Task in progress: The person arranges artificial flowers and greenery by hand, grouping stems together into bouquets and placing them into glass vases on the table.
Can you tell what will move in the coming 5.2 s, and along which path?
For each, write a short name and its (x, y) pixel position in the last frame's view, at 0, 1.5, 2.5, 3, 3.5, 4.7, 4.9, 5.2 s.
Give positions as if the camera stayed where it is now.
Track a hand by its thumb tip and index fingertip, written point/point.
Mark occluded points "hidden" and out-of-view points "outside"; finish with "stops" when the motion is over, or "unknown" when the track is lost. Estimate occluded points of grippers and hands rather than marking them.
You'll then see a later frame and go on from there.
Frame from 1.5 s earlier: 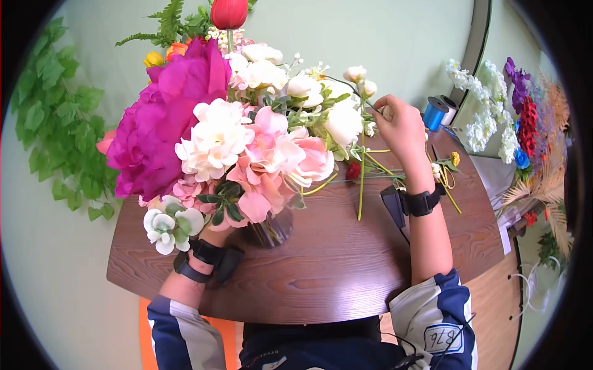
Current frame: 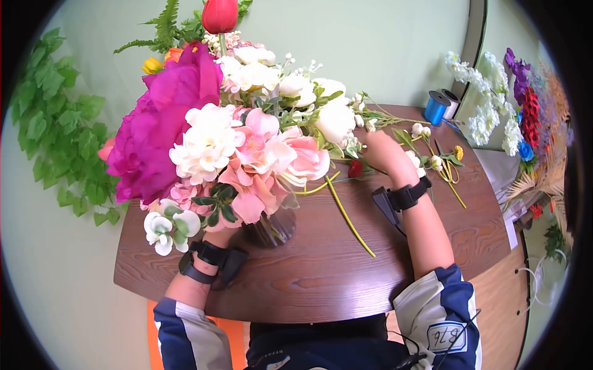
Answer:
glass vase with mixed flower bouquet: hidden hidden (246, 135) (247, 136) (258, 143) (269, 146) stops
pale peach flower stem: (369, 159) (426, 83) (478, 98) (479, 122) (489, 109) (467, 131) (407, 150) (404, 143)
right hand: (368, 148)/(368, 149) (419, 79)/(420, 76) (466, 90)/(446, 80) (460, 119)/(431, 109) (454, 109)/(428, 104) (400, 156)/(392, 141) (364, 173)/(360, 139) (382, 164)/(375, 140)

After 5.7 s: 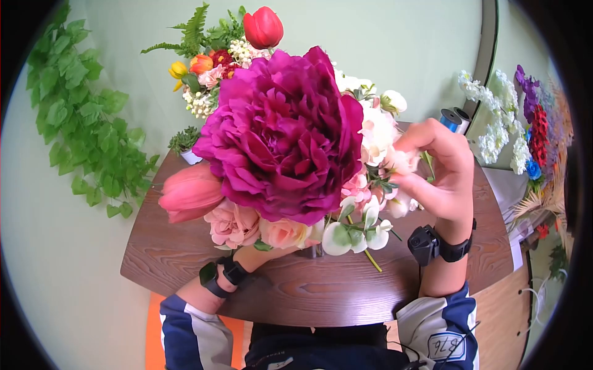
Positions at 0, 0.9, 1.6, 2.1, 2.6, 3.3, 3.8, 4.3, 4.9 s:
glass vase with mixed flower bouquet: (292, 157) (284, 157) (290, 162) (265, 153) (267, 153) (274, 151) hidden hidden hidden
pale peach flower stem: (400, 174) (388, 173) (401, 173) (353, 159) (355, 159) (365, 158) hidden hidden hidden
blush and cream flower stem: (371, 257) (371, 257) (371, 257) (371, 257) (365, 209) (445, 118) (508, 158) (496, 144) (494, 123)
left hand: (314, 242)/(308, 211) (294, 229)/(296, 208) (291, 229)/(296, 210) (287, 227)/(280, 192) (289, 225)/(278, 195) (294, 226)/(289, 196) unknown
right hand: (390, 173)/(401, 150) (381, 186)/(393, 147) (421, 129)/(418, 131) (352, 174)/(358, 168) (345, 191)/(344, 184) (468, 98)/(467, 84) (563, 174)/(560, 160) (534, 140)/(534, 121) (477, 123)/(460, 115)

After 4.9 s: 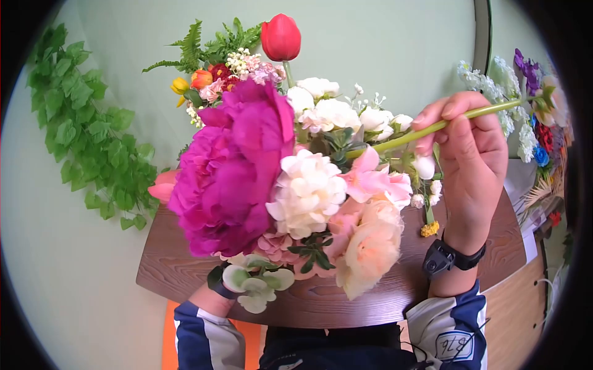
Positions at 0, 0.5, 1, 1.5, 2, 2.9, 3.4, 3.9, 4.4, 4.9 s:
blush and cream flower stem: (477, 113) (488, 131) (490, 124) (490, 122) (438, 113) (389, 163) (347, 116) (319, 90) (311, 91) (310, 94)
small red flower stem: (374, 186) (374, 186) (374, 186) (374, 186) (374, 186) (374, 186) (374, 186) (374, 186) (375, 182) (359, 170)
right hand: (464, 115)/(444, 109) (462, 132)/(446, 127) (417, 162)/(413, 158) (412, 171)/(404, 151) (385, 175)/(382, 165) (411, 194)/(386, 154) (412, 141)/(407, 123) (365, 151)/(368, 147) (386, 180)/(385, 156) (382, 160)/(377, 155)

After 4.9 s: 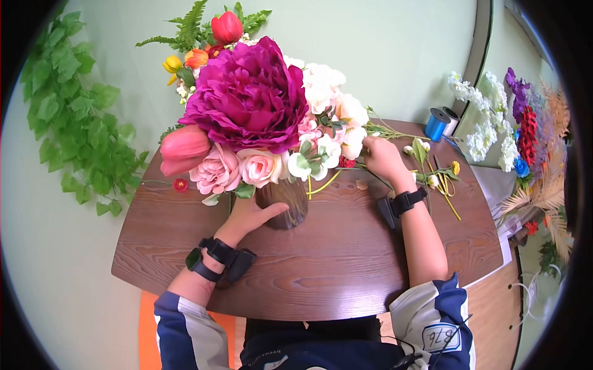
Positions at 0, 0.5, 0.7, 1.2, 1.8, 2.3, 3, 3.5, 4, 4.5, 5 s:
glass vase with mixed flower bouquet: (267, 134) (265, 133) (265, 134) (269, 133) (286, 142) (298, 146) (302, 148) (299, 149) (301, 149) (308, 151) (305, 147)
pale peach flower stem: (352, 122) (352, 121) (352, 122) (355, 121) (377, 119) (395, 140) hidden hidden hidden hidden hidden
white and peach flower stem: (363, 159) (356, 164) (357, 167) (408, 87) (493, 149) (493, 131) (506, 193) (505, 185) (497, 190) (487, 174) (466, 155)
small red flower stem: (347, 163) (344, 192) (344, 192) (344, 192) (344, 192) hidden hidden hidden hidden hidden hidden
left hand: (284, 207)/(265, 166) (283, 206)/(267, 172) (283, 206)/(268, 170) (287, 207)/(275, 173) (301, 221)/(289, 189) (307, 236)/(300, 206) (310, 223)/(310, 197) (311, 222)/(300, 188) (311, 223)/(300, 186) (316, 226)/(308, 181) (318, 226)/(311, 182)
right hand: (369, 155)/(364, 150) (361, 159)/(368, 166) (365, 171)/(369, 165) (405, 104)/(405, 94) (541, 175)/(532, 141) (504, 138)/(484, 122) (563, 220)/(546, 234) (562, 218)/(540, 232) (558, 224)/(540, 224) (440, 165)/(437, 161) (372, 162)/(376, 158)

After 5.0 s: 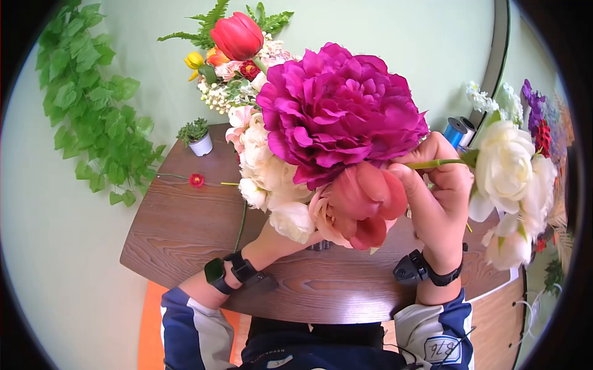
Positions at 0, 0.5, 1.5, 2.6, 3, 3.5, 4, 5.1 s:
white and peach flower stem: (482, 166) (468, 179) (481, 176) (441, 121) (446, 159) (437, 231) (508, 136) (481, 192)
left hand: (333, 230)/(328, 185) (331, 227)/(328, 188) (321, 246)/(323, 210) (325, 244)/(326, 227) (326, 244)/(327, 233) (324, 244)/(326, 223) (325, 245)/(330, 233) (326, 240)/(329, 225)
right hand: (392, 169)/(396, 165) (389, 162)/(393, 158) (395, 167)/(392, 157) (373, 165)/(378, 154) (374, 169)/(378, 153) (373, 178)/(374, 163) (430, 134)/(429, 130) (400, 159)/(405, 152)

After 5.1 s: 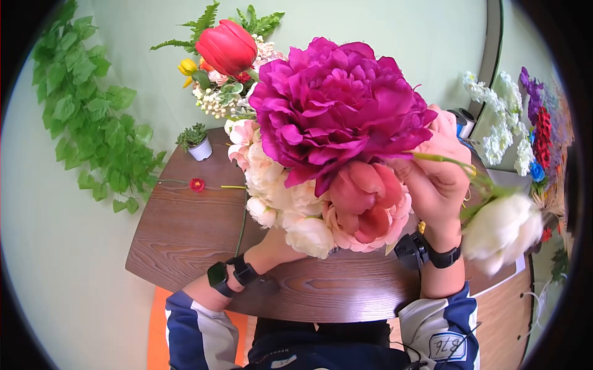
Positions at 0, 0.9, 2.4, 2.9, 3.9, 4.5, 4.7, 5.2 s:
glass vase with mixed flower bouquet: (329, 150) (330, 153) (329, 154) (306, 143) (308, 142) (317, 148) stops
white and peach flower stem: (477, 185) (476, 168) (521, 164) (511, 222) (471, 179) (508, 217) (513, 193) (507, 196)
left hand: (324, 239)/(327, 224) (322, 245)/(327, 227) (325, 245)/(329, 226) (331, 231)/(310, 204) (330, 229)/(313, 198) (333, 241)/(323, 202) stops
right hand: (390, 155)/(394, 147) (374, 166)/(368, 150) (566, 198)/(552, 183) unknown

